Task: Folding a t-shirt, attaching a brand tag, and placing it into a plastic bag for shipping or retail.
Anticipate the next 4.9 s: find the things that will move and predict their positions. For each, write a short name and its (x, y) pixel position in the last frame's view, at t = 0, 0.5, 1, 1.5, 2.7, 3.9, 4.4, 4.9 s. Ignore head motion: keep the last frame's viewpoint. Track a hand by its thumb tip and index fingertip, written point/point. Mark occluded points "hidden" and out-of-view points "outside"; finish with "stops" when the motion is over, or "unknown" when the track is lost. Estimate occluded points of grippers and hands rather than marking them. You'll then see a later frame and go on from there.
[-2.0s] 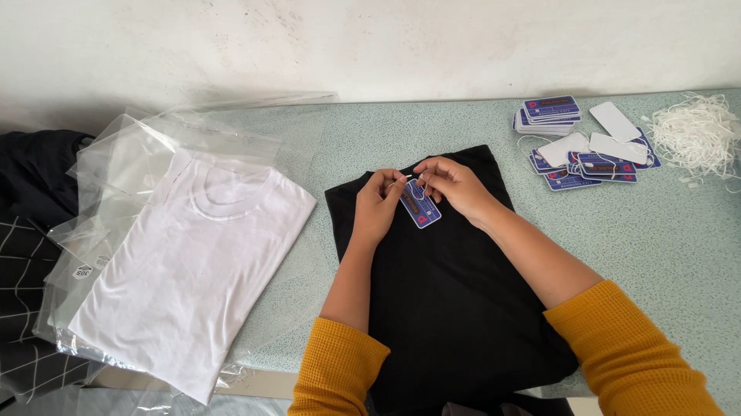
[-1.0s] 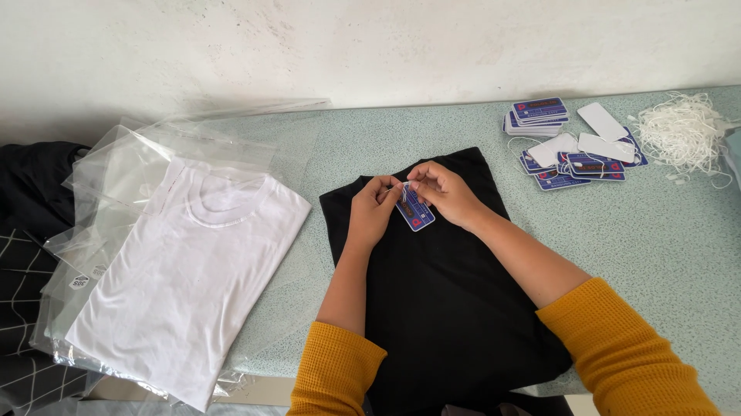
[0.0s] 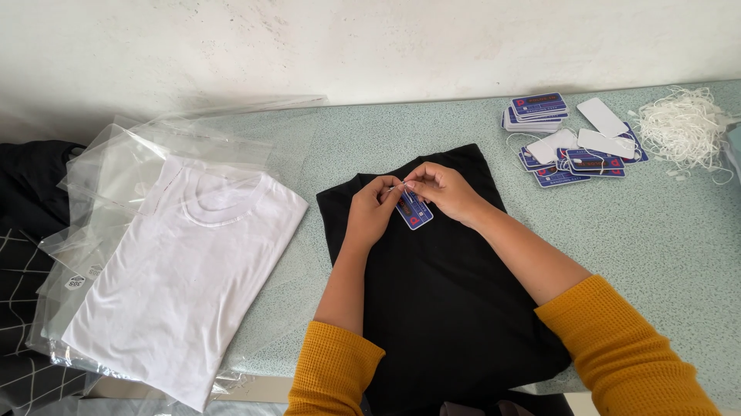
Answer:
black t-shirt: (439, 282) (439, 282) (439, 282) (439, 282) (439, 282) (439, 282) (422, 235) (439, 248)
blue brand tag with white string: (413, 207) (412, 208) (411, 207) (408, 208) (428, 242) stops
left hand: (403, 189)/(403, 188) (399, 191)/(400, 190) (401, 185)/(396, 178) (379, 175)/(382, 167) (360, 177)/(355, 168) outside/(444, 387) (407, 213)/(374, 192) (442, 345)/(428, 301)
right hand: (411, 184)/(405, 183) (406, 187)/(404, 188) (404, 180)/(400, 178) (408, 202)/(406, 174) (442, 202)/(442, 205) (563, 390)/(551, 379) (443, 232)/(447, 198) (516, 339)/(514, 291)

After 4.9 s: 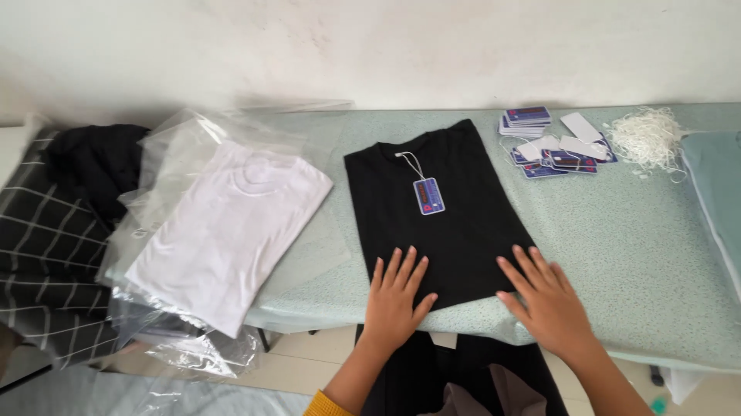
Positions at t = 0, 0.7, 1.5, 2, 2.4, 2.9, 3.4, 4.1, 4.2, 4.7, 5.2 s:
black t-shirt: (438, 220) (438, 220) (438, 220) (438, 220) (438, 220) (438, 220) (438, 220) (438, 223) (438, 221) (496, 226) (527, 238)
blue brand tag with white string: (430, 196) (430, 196) (430, 196) (430, 196) (430, 196) (430, 196) (430, 196) (430, 196) (442, 197) (492, 205) (519, 208)
clear plastic bag: hidden hidden (253, 79) (345, 208) (387, 235) (394, 227) (389, 217) (369, 230) (366, 227) (351, 225) (376, 227)
left hand: (437, 294)/(427, 257) (369, 327)/(362, 303) (374, 329)/(369, 306) (360, 333)/(358, 305) (295, 348)/(284, 327) (425, 325)/(426, 302) (398, 313)/(398, 304) (394, 307)/(387, 294) (388, 299)/(383, 285) (370, 297)/(366, 281) (434, 289)/(434, 272)
right hand: (500, 297)/(500, 257) (330, 238)/(322, 214) (285, 35)/(276, 24) (376, 261)/(344, 257) (447, 272)/(453, 261) (455, 264)/(447, 238) (471, 233)/(465, 210) (497, 227)/(512, 192) (497, 231)/(517, 215) (562, 216)/(552, 200) (538, 177)/(537, 164)

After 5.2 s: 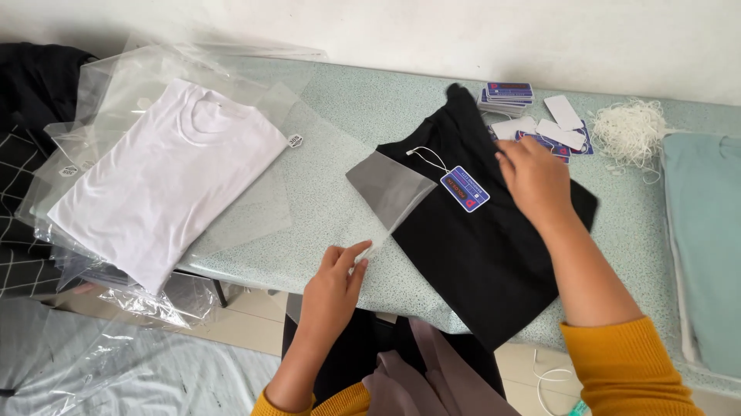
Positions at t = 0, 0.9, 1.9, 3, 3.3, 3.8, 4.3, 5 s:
black t-shirt: (480, 222) (475, 213) (527, 180) (518, 211) (457, 230) (462, 233) (461, 226) (470, 227)
blue brand tag with white string: (464, 188) hidden hidden hidden hidden hidden hidden (439, 227)
clear plastic bag: (313, 191) (296, 194) (309, 187) (304, 186) (299, 189) (296, 191) stops
left hand: (365, 263)/(370, 246) (377, 236)/(389, 219) (380, 202)/(389, 190) (374, 201)/(385, 193) (361, 200)/(368, 188) (352, 196)/(364, 180) (356, 202)/(363, 183) (359, 194)/(364, 175)
right hand: (498, 159)/(500, 145) (453, 200)/(446, 178) (536, 156)/(531, 128) (550, 184)/(548, 166) (437, 220)/(428, 211) (431, 246)/(420, 241) (438, 205)/(423, 196) (389, 275)/(406, 269)

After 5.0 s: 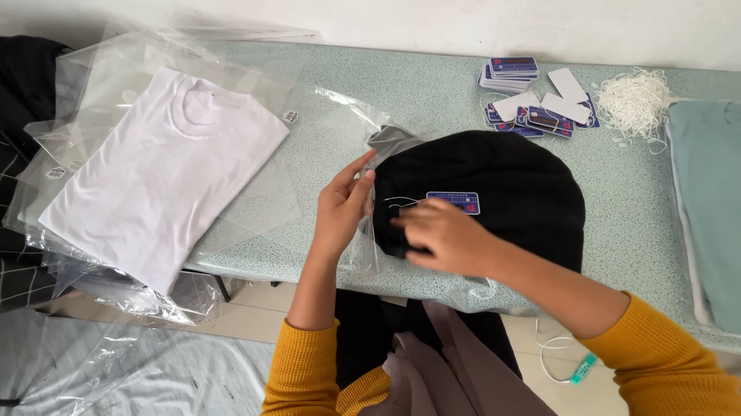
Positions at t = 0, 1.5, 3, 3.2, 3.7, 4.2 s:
black t-shirt: (480, 202) (466, 206) (453, 197) (454, 201) (452, 198) (421, 209)
blue brand tag with white string: (453, 203) (444, 209) (436, 198) (436, 200) (434, 196) (396, 199)
clear plastic bag: (301, 179) (310, 164) (304, 166) (304, 166) (298, 160) (291, 162)
left hand: (371, 175)/(373, 155) (427, 196)/(418, 174) (349, 286)/(334, 271) (350, 287)/(335, 272) (407, 264)/(383, 226) (380, 250)/(394, 234)
right hand: (404, 255)/(421, 248) (384, 162)/(383, 133) (391, 257)/(392, 253) (387, 278)/(371, 258) (412, 259)/(386, 230) (367, 255)/(342, 224)

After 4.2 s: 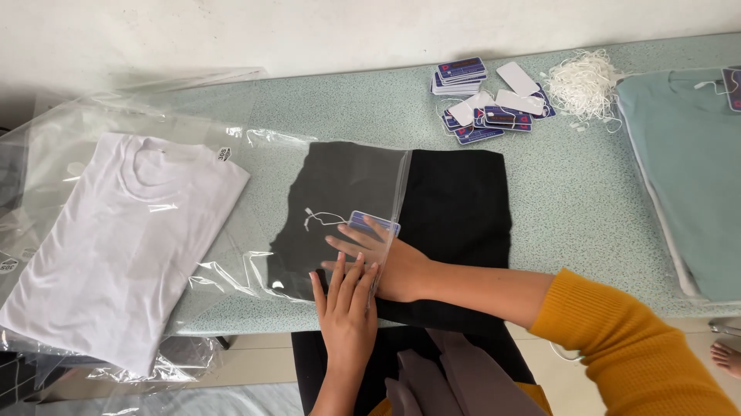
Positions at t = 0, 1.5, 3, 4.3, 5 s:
black t-shirt: (399, 231) (349, 247) (330, 260) (435, 205) (431, 200)
blue brand tag with white string: (373, 226) (317, 245) (282, 259) (393, 169) (385, 162)
clear plastic bag: (255, 214) (273, 238) (339, 266) (428, 218) (429, 213)
left hand: (365, 285)/(375, 267) (411, 326)/(416, 309) (478, 379)/(477, 353) (456, 356)/(475, 346) (453, 353)/(470, 343)
right hand: (354, 289)/(322, 264) (381, 299)/(350, 275) (337, 319)/(308, 295) (395, 112)/(415, 90) (320, 178)/(315, 146)

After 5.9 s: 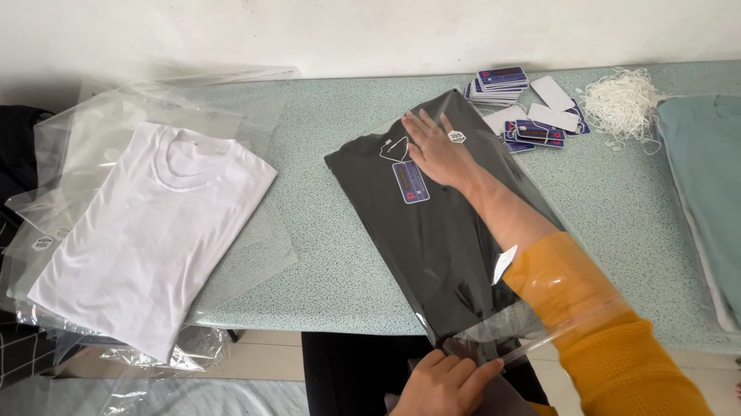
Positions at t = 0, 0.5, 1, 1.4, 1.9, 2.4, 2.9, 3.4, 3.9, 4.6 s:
black t-shirt: (446, 214) (456, 211) (456, 213) (463, 224) (472, 236) (455, 199) (417, 218) stops
blue brand tag with white string: (411, 181) (415, 183) (415, 185) (424, 192) (423, 193) hidden hidden hidden hidden hidden
clear plastic bag: (457, 225) (461, 223) (460, 221) (468, 234) (477, 248) (462, 218) (398, 234) (422, 238) (426, 240) (420, 242)
left hand: (481, 372)/(496, 363) (467, 351)/(462, 299) (472, 371)/(484, 329) (451, 374)/(473, 359) (421, 402)/(424, 391) (424, 415)/(426, 405) (318, 378)/(324, 360) (323, 368)/(341, 339) (351, 389)/(356, 391) (348, 388)/(354, 387)
right hand: (409, 145)/(402, 118) (562, 315)/(560, 263) (529, 192)/(538, 176) (535, 196)/(532, 184) (527, 193)/(516, 177) (354, 136)/(371, 93) (451, 333)/(427, 271) (526, 329)/(495, 323) (403, 402)/(389, 386) (371, 388)/(362, 384)

